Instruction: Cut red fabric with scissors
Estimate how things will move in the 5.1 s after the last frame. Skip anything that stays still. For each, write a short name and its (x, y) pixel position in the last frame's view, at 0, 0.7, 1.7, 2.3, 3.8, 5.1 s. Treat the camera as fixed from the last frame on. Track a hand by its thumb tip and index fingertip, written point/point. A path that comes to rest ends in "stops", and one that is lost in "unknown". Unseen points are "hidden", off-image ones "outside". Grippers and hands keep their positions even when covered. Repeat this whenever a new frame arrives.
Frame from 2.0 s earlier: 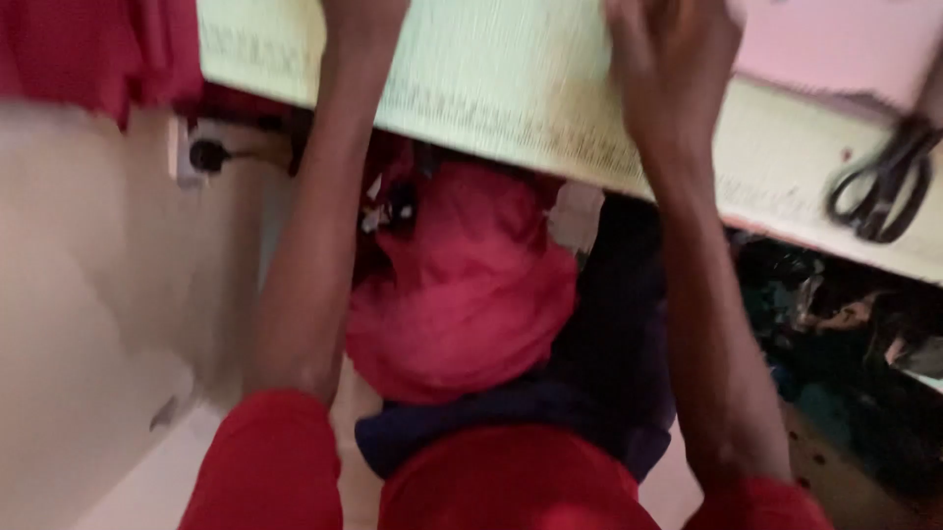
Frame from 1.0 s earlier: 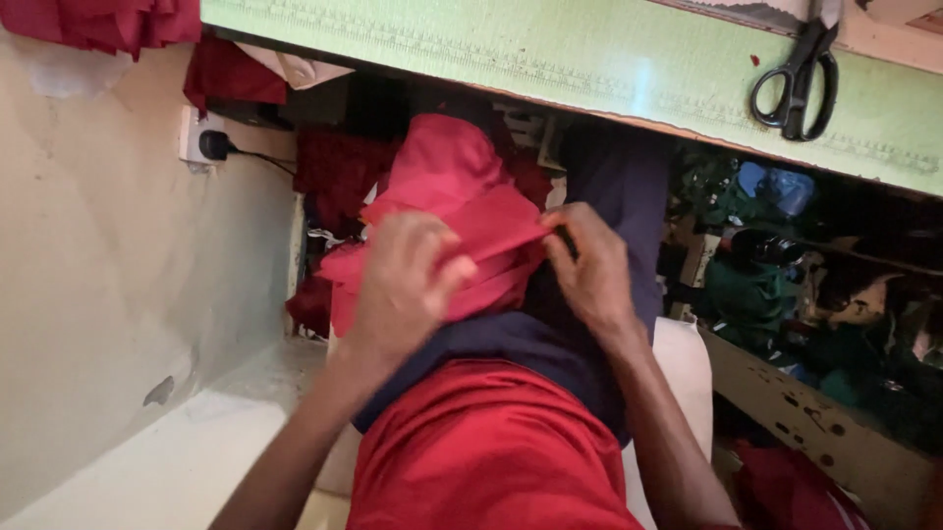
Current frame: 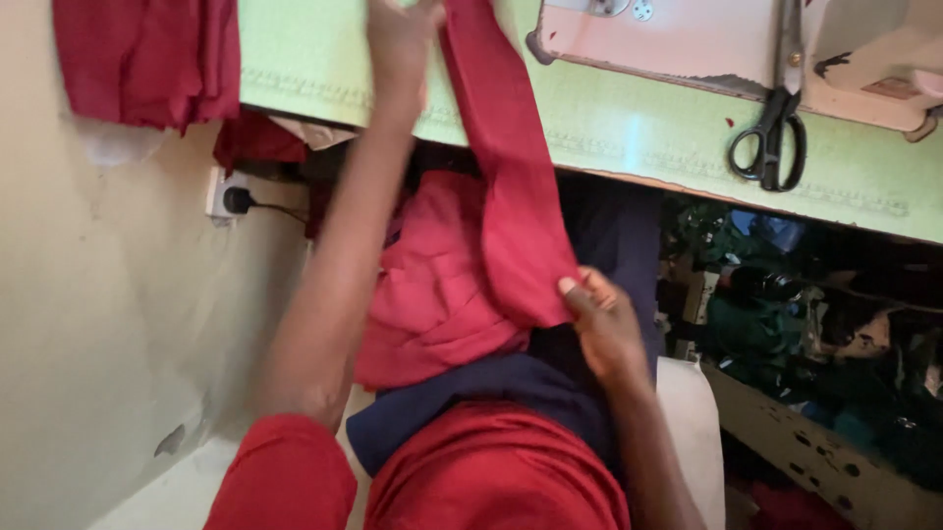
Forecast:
black-handled scissors: (787, 88) (787, 88) (787, 88) (787, 88) (787, 88) (829, 104)
red fabric strip: (511, 155) (498, 128) (497, 117) (504, 108) (476, 85) (615, 101)
right hand: (565, 286)/(563, 277) (534, 299)/(552, 247) (539, 190)/(558, 165) (548, 173)/(563, 144) (592, 132)/(563, 130) (794, 185)/(829, 177)

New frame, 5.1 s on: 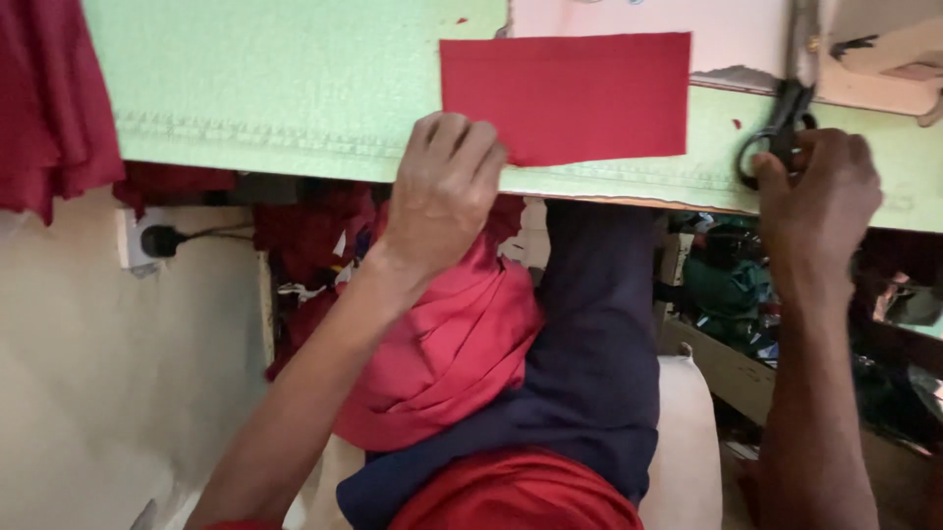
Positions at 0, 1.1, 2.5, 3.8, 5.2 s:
black-handled scissors: (800, 77) (539, 270) (578, 231) (548, 226) (544, 194)
red fabric strip: (567, 97) (580, 94) (574, 75) (404, 30) (411, 38)
left hand: (500, 140)/(495, 149) (497, 149)/(488, 145) (513, 172)/(520, 157) (484, 97)/(446, 9) (488, 113)/(457, 19)
right hand: (760, 159)/(796, 150) (541, 343)/(550, 369) (582, 307)/(577, 332) (533, 332)/(580, 319) (525, 305)/(582, 293)

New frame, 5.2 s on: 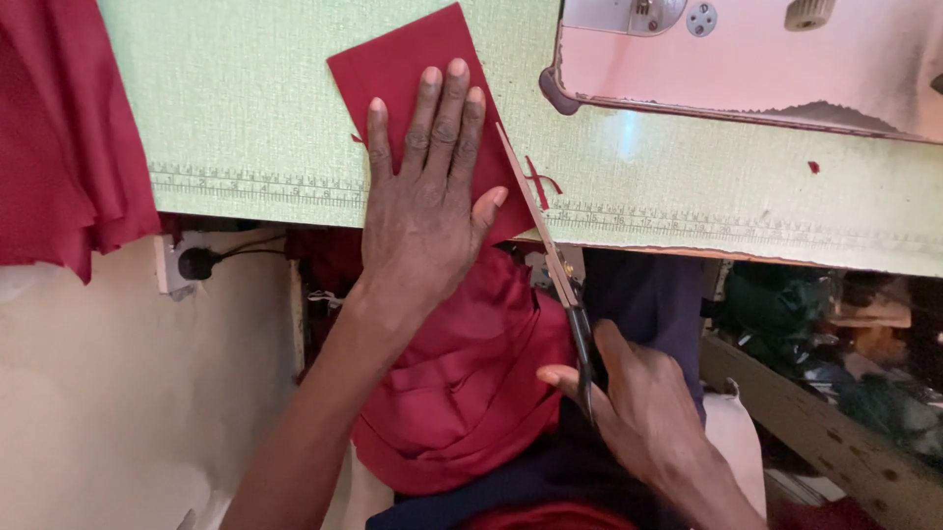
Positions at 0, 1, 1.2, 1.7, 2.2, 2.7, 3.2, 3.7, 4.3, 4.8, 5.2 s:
black-handled scissors: (566, 291) (622, 248) (620, 235) (623, 236) (870, 148) (861, 217) stops
red fabric strip: (427, 125) (455, 181) (467, 190) (470, 194) (422, 109) (406, 112) outside outside hidden hidden hidden
red fabric strip: hidden hidden hidden hidden hidden hidden hidden hidden hidden (463, 389) (490, 397)
left hand: (510, 182)/(478, 92) (455, 71)/(459, 69) (483, 108)/(472, 62) (487, 107)/(461, 20) (423, 72)/(426, 26) (413, 189)/(404, 156) outside outside (268, 201)/(295, 176) (472, 440)/(460, 413) (363, 449)/(363, 420)
right hand: (544, 377)/(605, 366) (601, 344)/(662, 312) (605, 333)/(676, 304) (612, 327)/(662, 324) (805, 219)/(855, 225) (424, 196)/(422, 174) outside outside (586, 286)/(586, 285) (505, 393)/(503, 381) (615, 385)/(636, 383)

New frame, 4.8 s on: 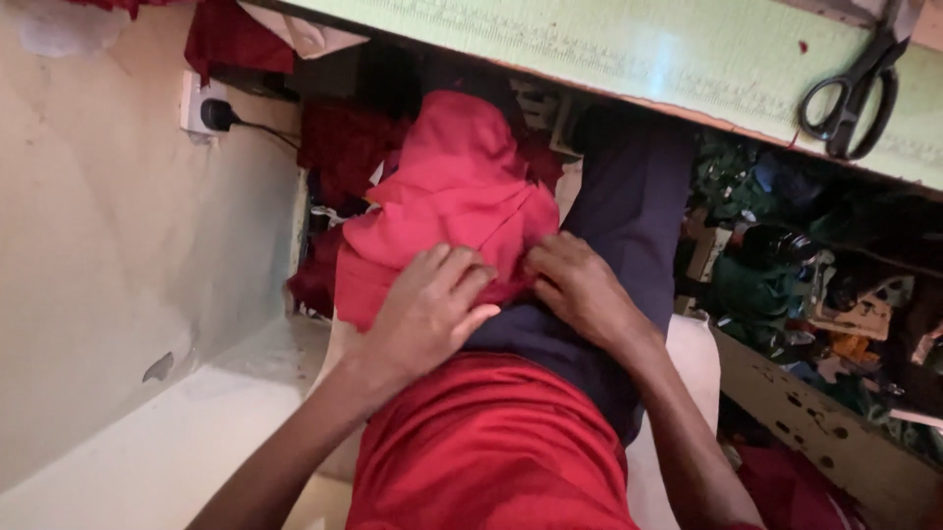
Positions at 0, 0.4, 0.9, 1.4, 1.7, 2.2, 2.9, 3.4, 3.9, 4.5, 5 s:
red fabric strip: (494, 265) (530, 246) (521, 92) (517, 63) (515, 40) (519, 9) (503, 30) (497, 6) outside outside outside
left hand: (499, 303)/(490, 279) (401, 278)/(401, 261) outside outside (525, 250)/(526, 195) (580, 140)/(582, 116) outside outside outside (387, 4)/outside (346, 2)/outside
right hand: (530, 284)/(530, 271) (653, 249)/(674, 249) (544, 244)/(535, 234) (535, 259)/(551, 211) (550, 238)/(548, 193) (547, 135)/(549, 110) (547, 137)/(564, 135) (478, 194)/(522, 112) (618, 84)/(578, 51) (618, 55)/(575, 48) (619, 51)/(577, 55)

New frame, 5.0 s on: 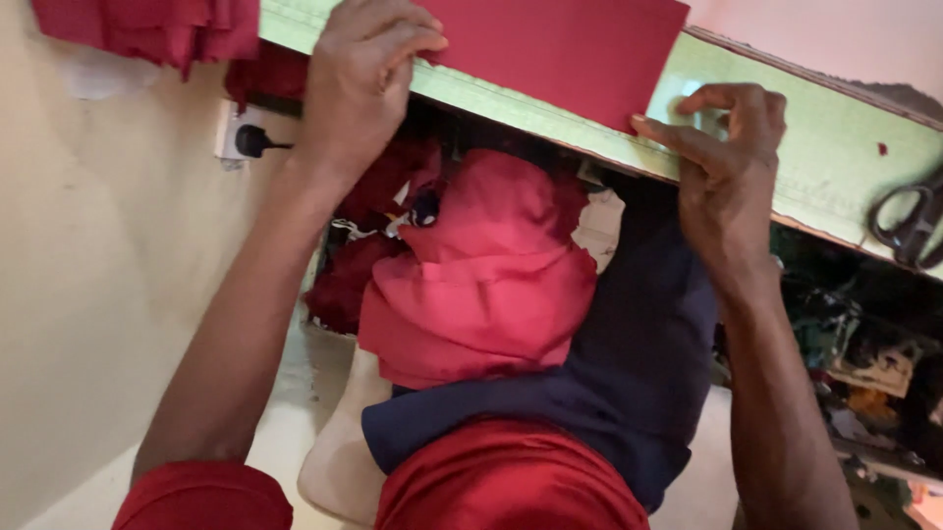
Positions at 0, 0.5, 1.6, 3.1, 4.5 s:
black-handled scissors: (921, 213) (921, 213) (641, 316) (616, 218) (692, 232)
red fabric strip: (545, 52) (559, 55) (702, 85) (687, 94) (561, 57)
left hand: (401, 46)/(442, 43) (445, 47)/(442, 58) (614, 132)/(611, 129) (591, 144)/(589, 135) outside
right hand: (680, 117)/(637, 118) (684, 124)/(648, 124) (640, 395)/(611, 404) (613, 303)/(596, 339) (653, 323)/(650, 345)

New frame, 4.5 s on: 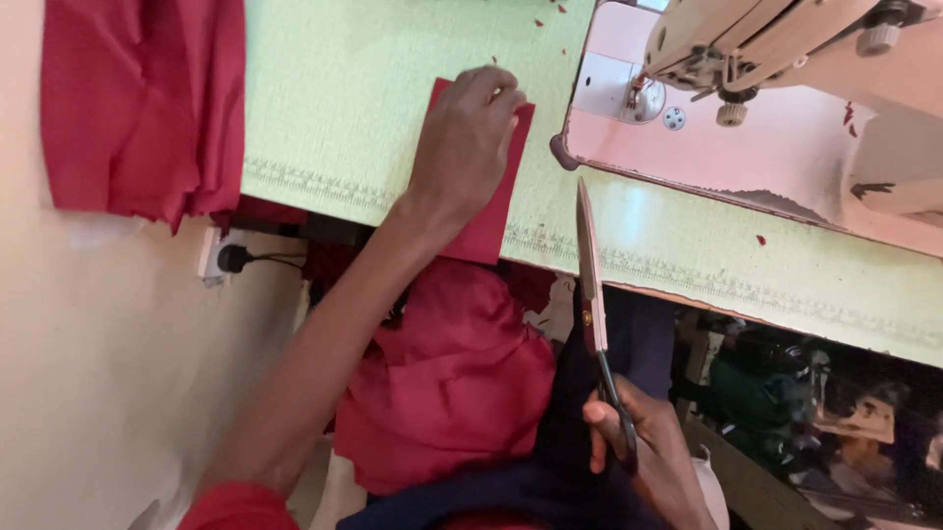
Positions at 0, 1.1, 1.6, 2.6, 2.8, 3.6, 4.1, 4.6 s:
black-handled scissors: (594, 324) (603, 293) (834, 230) (764, 240) stops
red fabric strip: (479, 184) (516, 205) (490, 159) outside outside hidden hidden hidden
left hand: (512, 115)/(523, 94) (543, 165)/(524, 118) (534, 72)/(542, 22) (399, 4)/outside outside (358, 194)/(366, 180) (410, 341)/(410, 332) (423, 342)/(436, 329)
right hand: (586, 403)/(591, 424) (586, 369)/(647, 372) (789, 268)/(835, 302) outside outside (556, 303)/(553, 302) (501, 360)/(499, 341) (578, 372)/(575, 372)

